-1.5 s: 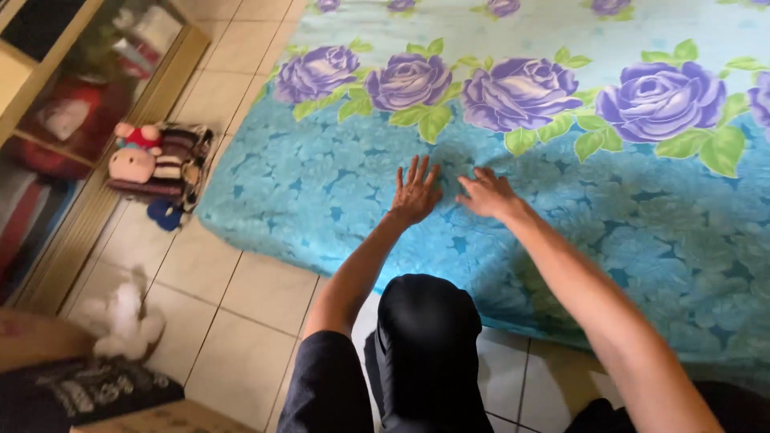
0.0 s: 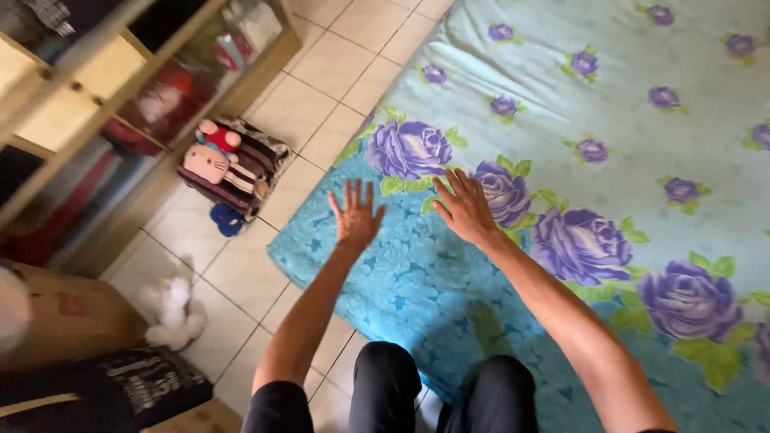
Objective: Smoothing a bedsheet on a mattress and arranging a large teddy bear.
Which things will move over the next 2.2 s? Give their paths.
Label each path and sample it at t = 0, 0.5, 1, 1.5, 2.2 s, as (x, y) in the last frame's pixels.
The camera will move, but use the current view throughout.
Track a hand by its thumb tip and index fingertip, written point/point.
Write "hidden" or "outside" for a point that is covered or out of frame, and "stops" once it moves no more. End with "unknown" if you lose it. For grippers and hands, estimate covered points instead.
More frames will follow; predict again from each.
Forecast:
left hand: (385, 206)/(371, 183) (403, 218)/(383, 167) (148, 125)/(177, 70) outside outside
right hand: (433, 200)/(433, 180) (441, 159)/(440, 99) (233, 10)/outside outside outside

